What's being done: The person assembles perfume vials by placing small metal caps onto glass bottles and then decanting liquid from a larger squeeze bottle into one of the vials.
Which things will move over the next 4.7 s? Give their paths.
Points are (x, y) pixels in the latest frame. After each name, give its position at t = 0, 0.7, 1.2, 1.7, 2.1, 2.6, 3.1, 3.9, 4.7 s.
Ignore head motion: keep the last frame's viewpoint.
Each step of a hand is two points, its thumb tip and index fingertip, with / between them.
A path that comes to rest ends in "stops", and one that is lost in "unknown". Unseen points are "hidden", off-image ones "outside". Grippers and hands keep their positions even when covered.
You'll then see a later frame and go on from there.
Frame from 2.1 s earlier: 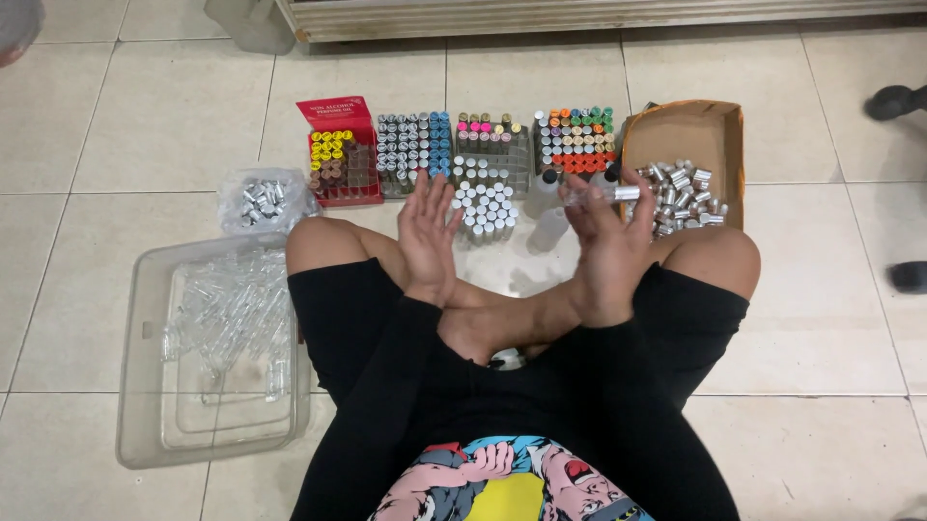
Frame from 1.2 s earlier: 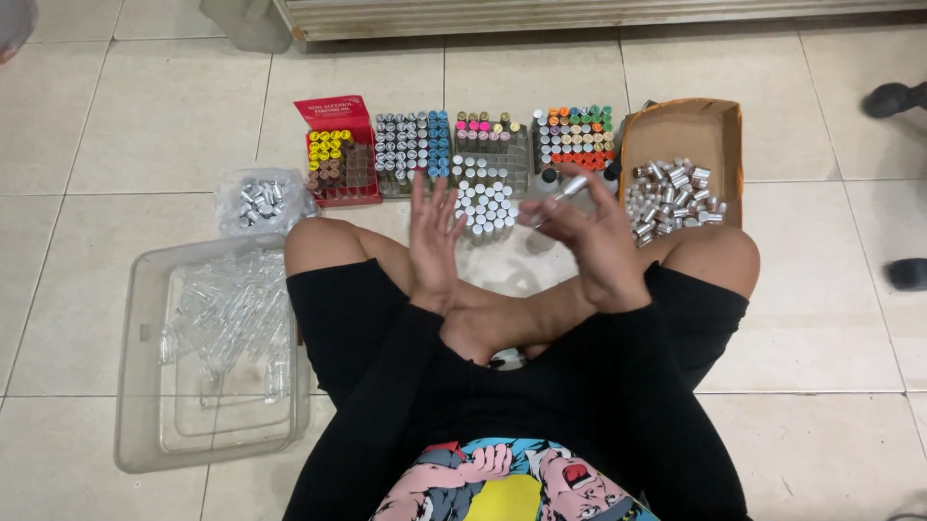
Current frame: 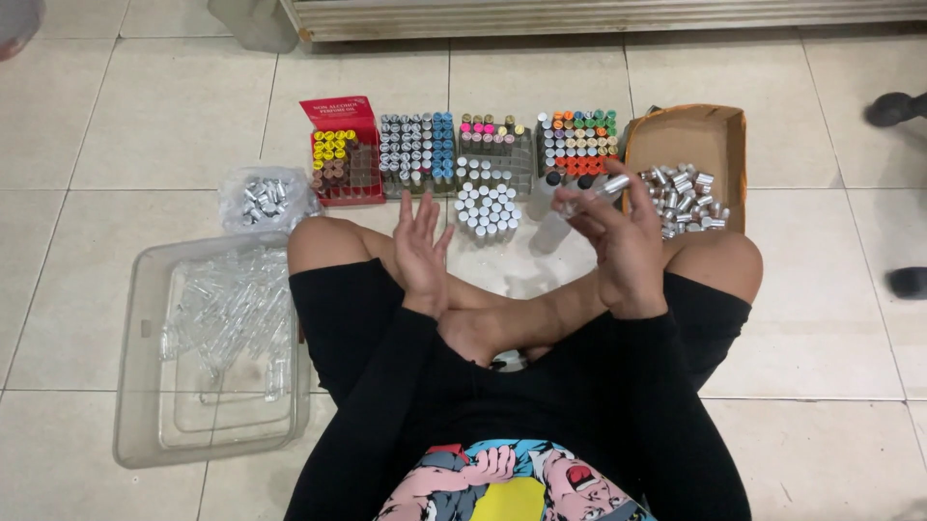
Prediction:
glass vial with silver cap: (595, 197) (584, 210) (604, 196) (608, 190) (562, 201) (537, 212) (505, 231) (585, 193) (513, 233)
left hand: (403, 215)/(401, 189) (424, 197)/(420, 167) (399, 201)/(395, 175) (391, 202)/(398, 176) (419, 196)/(436, 170) (447, 195)/(450, 160) (467, 197)/(499, 178) (415, 201)/(442, 187) (466, 191)/(481, 166)
right hand: (586, 194)/(608, 157) (579, 207)/(620, 185) (602, 194)/(635, 163) (605, 188)/(628, 155) (565, 197)/(569, 162) (540, 204)/(545, 170) (502, 226)/(513, 190) (587, 187)/(600, 163) (497, 233)/(532, 194)

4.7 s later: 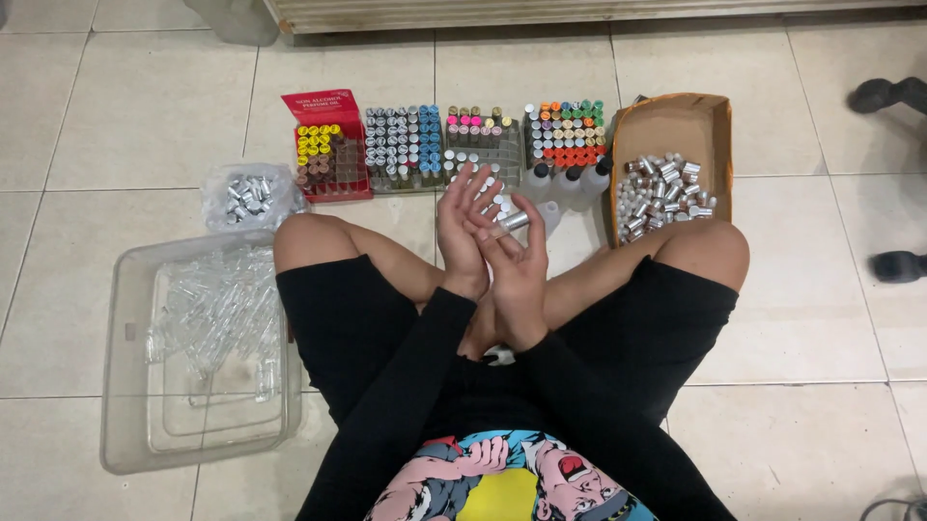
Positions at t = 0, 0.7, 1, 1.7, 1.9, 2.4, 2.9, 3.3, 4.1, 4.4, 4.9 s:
glass vial with silver cap: (501, 227) (497, 219) (574, 189) (528, 223) (501, 235) (498, 235) (517, 221) (589, 190) (503, 236) (602, 181) (533, 220)
left hand: (453, 185)/(468, 160) (445, 190)/(466, 167) (398, 189)/(416, 173) (438, 185)/(455, 167) (454, 197)/(482, 182) (471, 192)/(479, 175) (451, 179)/(470, 167) (403, 192)/(434, 188) (472, 180)/(497, 170) (402, 192)/(428, 180) (424, 205)/(443, 192)
right hand: (485, 228)/(520, 188) (480, 226)/(499, 187) (579, 180)/(588, 165) (522, 214)/(539, 208) (489, 237)/(503, 216) (483, 239)/(505, 213) (507, 218)/(526, 196) (577, 189)/(595, 167) (497, 226)/(511, 218) (597, 175)/(612, 160) (525, 229)/(524, 189)

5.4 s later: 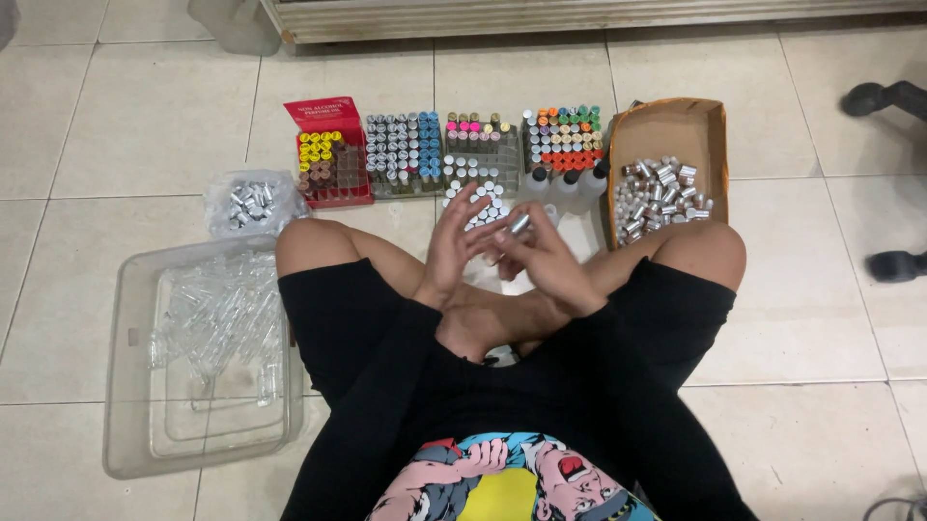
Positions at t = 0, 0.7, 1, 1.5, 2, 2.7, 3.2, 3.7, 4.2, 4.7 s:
glass vial with silver cap: (508, 233) (550, 210) (502, 225) (593, 190) (593, 182) (596, 164) (563, 190) (511, 222) (495, 232) (499, 228)
left hand: (460, 204)/(471, 182) (427, 202)/(436, 176) (448, 179)/(446, 151) (402, 199)/(402, 179) (397, 200)/(401, 178) (380, 176)/(373, 155) (387, 199)/(389, 175) (437, 199)/(435, 174) (459, 187)/(456, 157) (438, 176)/(442, 153)
right hand: (496, 234)/(505, 220) (544, 203)/(553, 194) (487, 215)/(502, 202) (596, 177)/(604, 177) (591, 170)/(600, 166) (600, 148)/(613, 144) (551, 182)/(557, 177) (504, 214)/(514, 208) (489, 221)/(500, 218) (487, 217)/(498, 214)

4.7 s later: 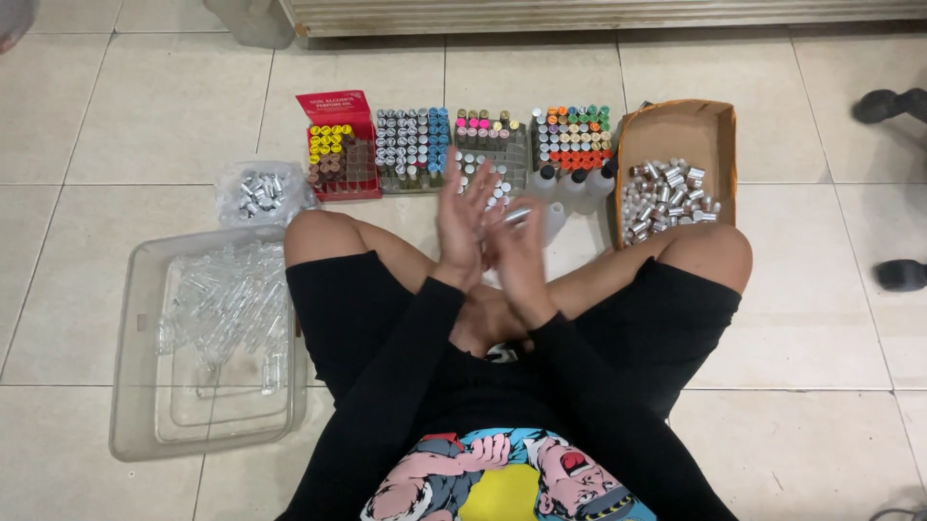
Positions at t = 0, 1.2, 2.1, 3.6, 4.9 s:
glass vial with silver cap: (505, 221) (500, 219) (562, 181) (442, 199) (444, 220)
left hand: (447, 167)/(451, 146) (476, 170)/(492, 158) (416, 177)/(436, 165) (460, 201)/(453, 193) (440, 235)/(433, 219)
right hand: (494, 211)/(505, 208) (488, 204)/(499, 199) (551, 174)/(552, 166) (489, 279)/(479, 275) (503, 260)/(504, 262)

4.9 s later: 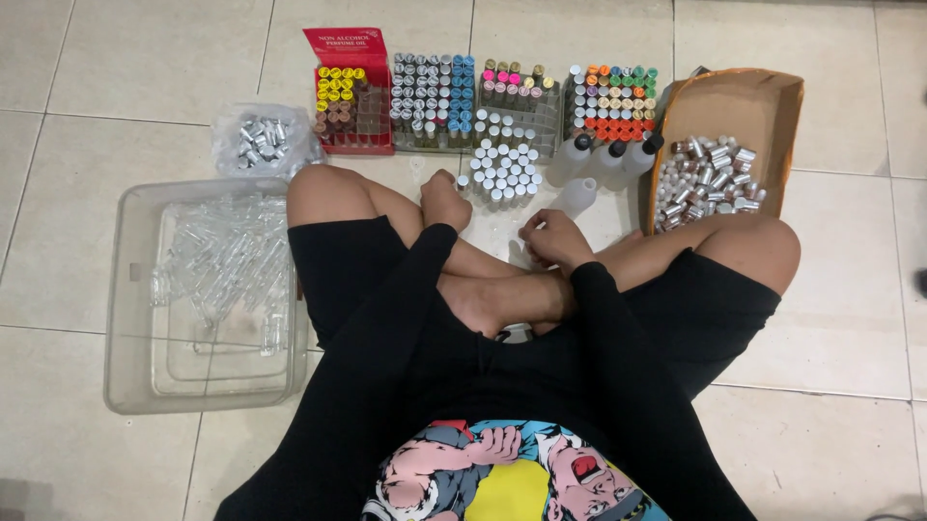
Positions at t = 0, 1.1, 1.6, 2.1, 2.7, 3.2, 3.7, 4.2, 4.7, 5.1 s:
uncapped clear glass vial: hidden hidden hidden hidden hidden hidden hidden (218, 336) (267, 203) (450, 158)
left hand: (457, 201)/(449, 183) (457, 192)/(447, 176) (457, 203)/(448, 182) (453, 218)/(454, 200) (267, 332)/(260, 325) (268, 332)/(262, 330) (266, 333)/(261, 330) (258, 329)/(250, 323) (276, 196)/(253, 179) (471, 159)/(466, 138)
right hand: (523, 235)/(524, 236) (522, 235)/(521, 236) (517, 240)/(517, 240) (492, 256)/(497, 250) (492, 256)/(489, 249) (481, 237)/(493, 229) (491, 235)/(504, 226) (516, 242)/(526, 237) (524, 228)/(533, 236) (577, 222)/(597, 231)

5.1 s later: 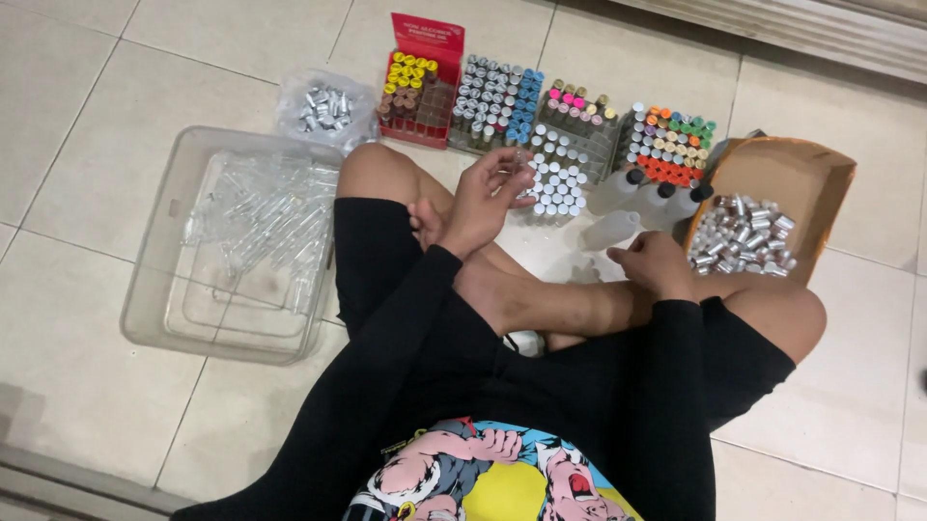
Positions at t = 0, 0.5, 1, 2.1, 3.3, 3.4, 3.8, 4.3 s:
uncapped clear glass vial: (510, 168) (528, 201) (535, 209) (600, 174) (606, 171) (606, 172) stops
uncapped translucent squeeze bottle: (610, 230) (613, 228) (622, 215) (683, 153) (712, 135) stops
left hand: (530, 173)/(529, 152) (542, 204)/(545, 188) (545, 211)/(551, 196) (617, 177)/(629, 161) (611, 186)/(623, 149) stops
right hand: (612, 253)/(628, 266) (607, 235)/(634, 218) (610, 219)/(635, 204) (654, 175)/(703, 127) (665, 167)/(710, 113) (666, 168)/(711, 115) (666, 168)/(705, 118) (667, 173)/(705, 121)

